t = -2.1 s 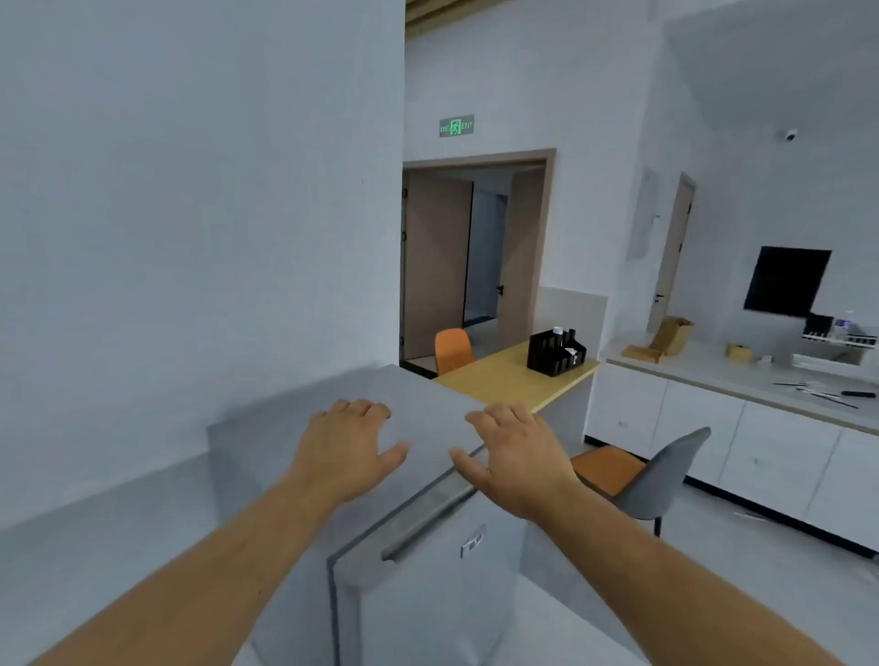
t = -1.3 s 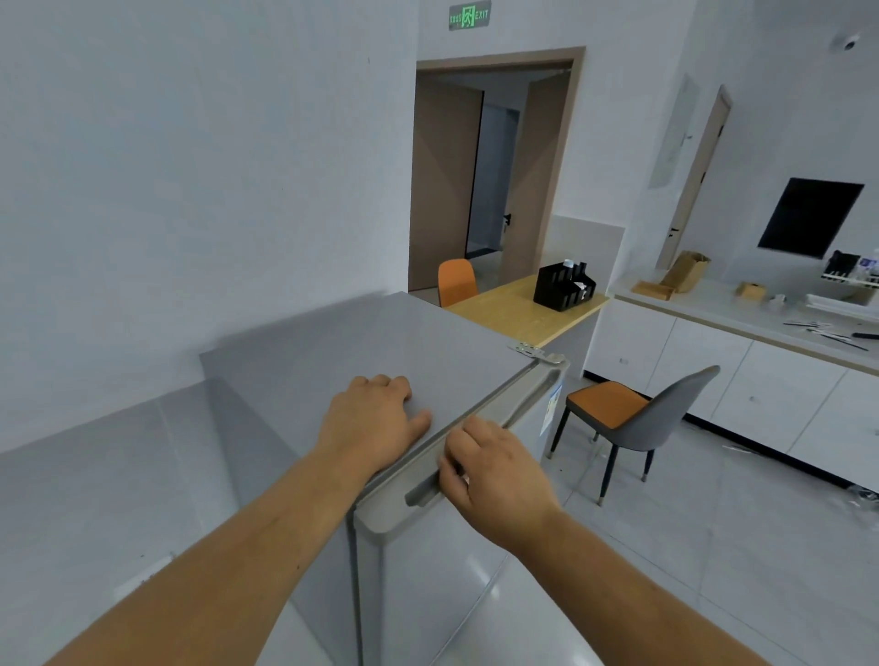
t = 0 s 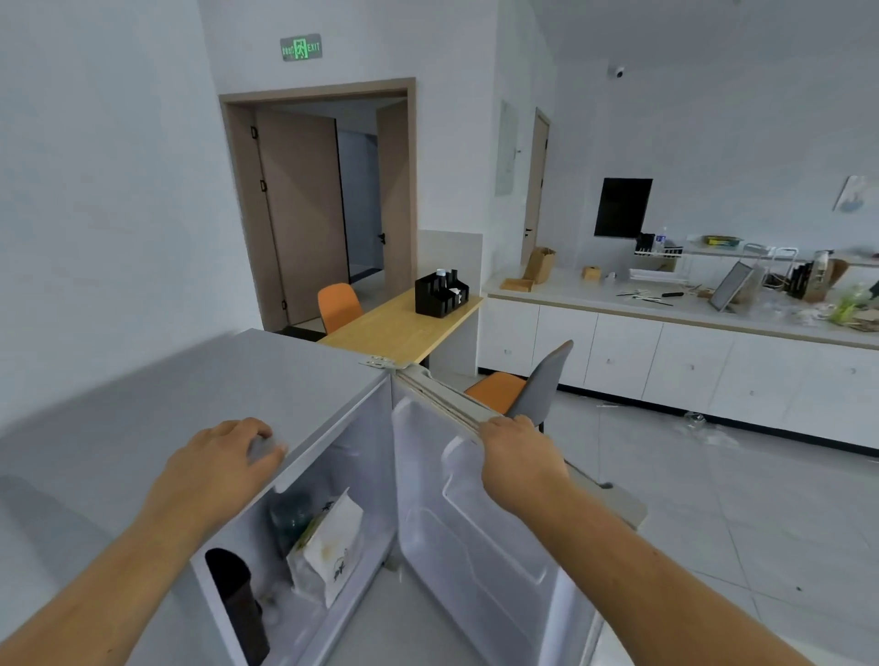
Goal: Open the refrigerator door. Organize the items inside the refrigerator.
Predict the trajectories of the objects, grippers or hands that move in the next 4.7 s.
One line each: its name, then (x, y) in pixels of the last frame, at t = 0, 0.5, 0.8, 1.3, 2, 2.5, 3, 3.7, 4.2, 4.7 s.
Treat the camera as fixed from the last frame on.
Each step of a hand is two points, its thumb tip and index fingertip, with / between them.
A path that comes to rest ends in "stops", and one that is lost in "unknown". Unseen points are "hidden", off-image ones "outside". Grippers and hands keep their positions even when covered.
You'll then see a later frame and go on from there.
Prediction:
grey mini fridge door: (494, 529) (517, 503) (518, 498) (511, 464) stops
white carton with yellow label: (327, 549) (327, 549) (327, 549) (327, 549) (328, 540) (332, 528) (343, 507) (333, 503) (328, 505) (331, 495)
clear plastic ice cup: hidden hidden hidden hidden (295, 503) (295, 503) (295, 503) (295, 503) (300, 500) (318, 511)
left hand: (277, 441)/(265, 435) (278, 442)/(266, 437) (276, 443)/(264, 437) (366, 548)/(354, 522) (329, 560)/(298, 541) (339, 559)/(321, 551) (372, 550)/(358, 528) (316, 529)/(318, 536) (281, 511)/(266, 515) (305, 528)/(294, 517)
right hand: (506, 460)/(488, 447) (535, 441)/(513, 397) (533, 444)/(516, 394) (425, 502)/(417, 464) (323, 520)/(333, 531) (333, 522)/(331, 526) (349, 487)/(345, 485) (341, 477)/(338, 464) (322, 486)/(319, 478) (341, 507)/(331, 497)

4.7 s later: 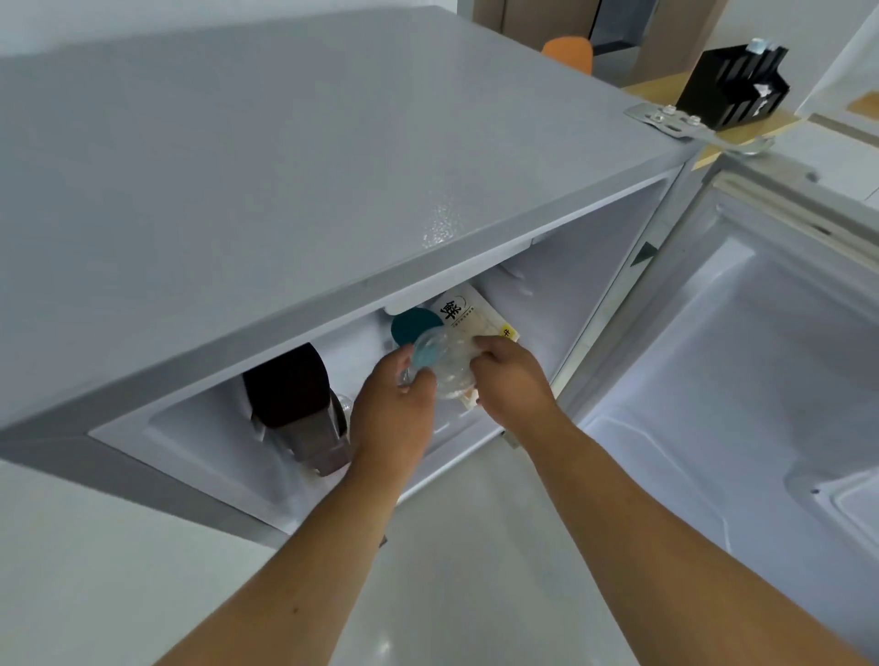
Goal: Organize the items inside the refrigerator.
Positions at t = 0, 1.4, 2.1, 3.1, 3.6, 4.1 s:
clear plastic ice cup: (444, 361) (402, 419) hidden (433, 403) (438, 399) (428, 411)
clear plastic cup: (363, 393) (363, 393) (368, 406) (433, 393) (436, 393) hidden
left hand: (421, 370)/(414, 345) (394, 423)/(370, 401) (382, 448)/(389, 411) (417, 427)/(422, 400) (401, 421)/(409, 415) (294, 401)/(343, 409)
right hand: (480, 361)/(471, 338) (417, 428)/(402, 418) (386, 388)/(395, 366) (417, 406)/(438, 366) (425, 409)/(455, 360) (303, 361)/(327, 391)

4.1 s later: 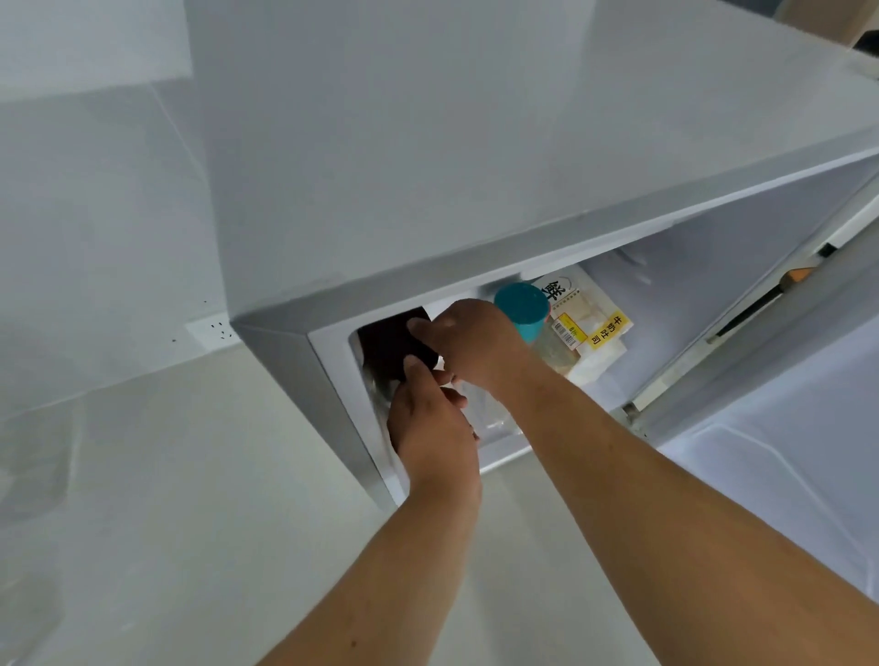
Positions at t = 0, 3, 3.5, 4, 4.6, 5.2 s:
clear plastic ice cup: (489, 409) (489, 409) (489, 409) (537, 388) (549, 386) (545, 389)
dark brown lidded container: (398, 346) (477, 358) stops
right hand: (415, 320)/(435, 353) (431, 415)/(412, 373) (551, 384)/(574, 379) (514, 377)/(576, 374) (517, 396)/(575, 370) (506, 413)/(549, 374)

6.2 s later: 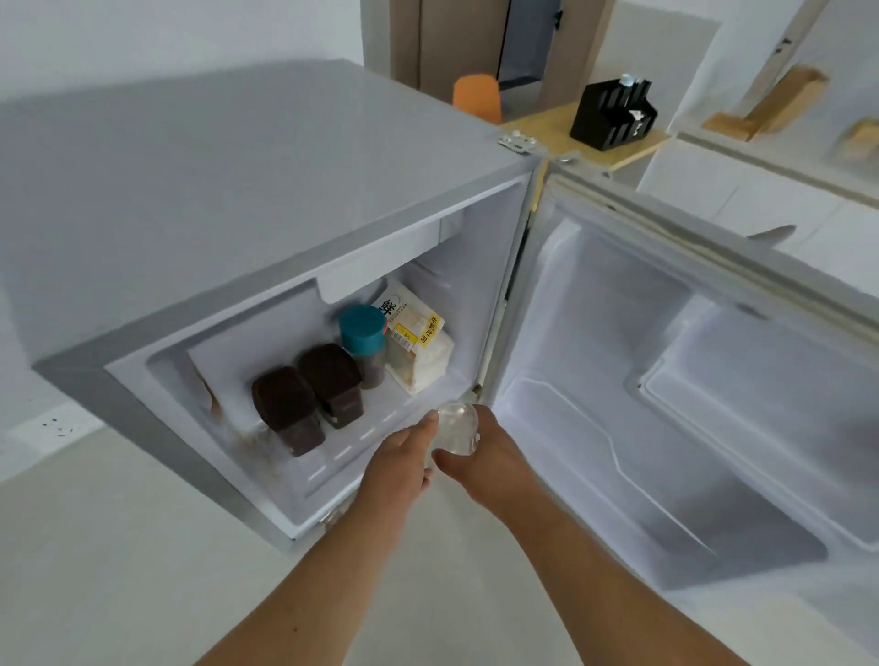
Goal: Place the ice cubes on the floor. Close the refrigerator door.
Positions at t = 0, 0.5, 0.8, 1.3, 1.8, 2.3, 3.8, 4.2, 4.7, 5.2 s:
grey mini fridge door: (680, 391) (680, 391) (680, 391) (680, 391) (680, 391) (680, 391) (680, 391) (680, 391) (680, 391) (731, 448)
clear plastic ice cup: (455, 428) (556, 640) outside (144, 640) (164, 570) (182, 569) (172, 588) hidden hidden hidden
left hand: (428, 408)/(430, 418) (498, 563)/(502, 574) (392, 627)/(405, 628) (136, 599)/(159, 614) (155, 549)/(168, 568) (168, 555)/(182, 561) (117, 589)/(159, 624) (262, 567)/(279, 539) (379, 265)/(361, 153) (349, 266)/(343, 197)
right hand: (432, 455)/(456, 411) (504, 633)/(518, 566) outside/(428, 623) (148, 664)/(192, 583) (167, 598)/(203, 542) (174, 597)/(214, 541) (193, 632)/(260, 545) (302, 554)/(362, 459) (616, 265)/(693, 149) (858, 410)/outside

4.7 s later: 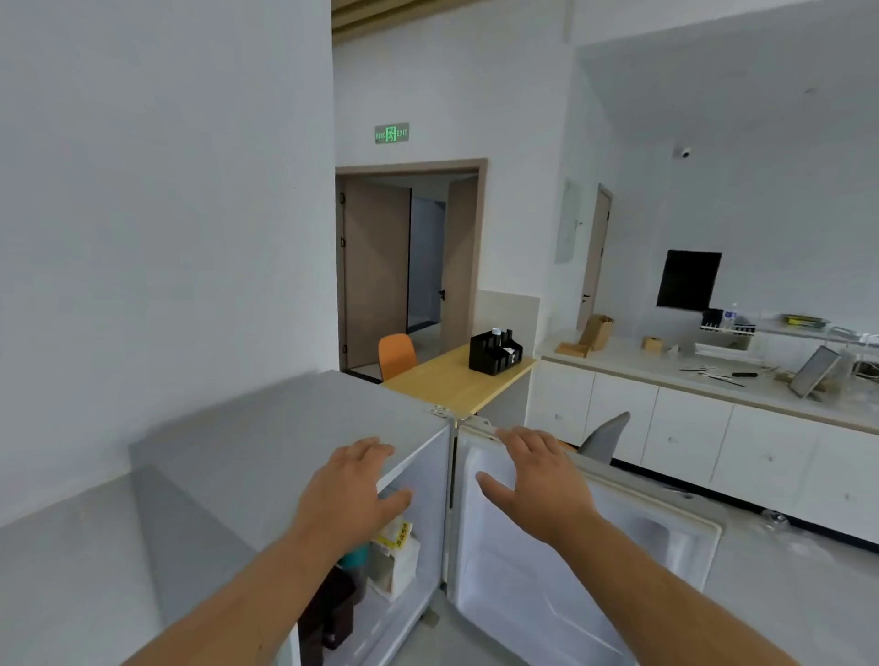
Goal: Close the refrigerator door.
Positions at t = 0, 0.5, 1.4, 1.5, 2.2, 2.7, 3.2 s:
grey mini fridge door: (577, 556) (566, 545) (495, 564) (481, 570) (383, 568) (368, 567) (368, 568)
left hand: (408, 485)/(390, 443) (385, 489)/(369, 456) (384, 489)/(369, 461) (385, 488)/(368, 463) (381, 475)/(369, 467) (371, 473)/(365, 471) (374, 470)/(371, 466)
right hand: (483, 472)/(500, 429) (590, 510)/(608, 477) (510, 532)/(506, 539) (486, 539)/(480, 535) (366, 532)/(373, 506) (347, 523)/(361, 509) (349, 516)/(365, 506)

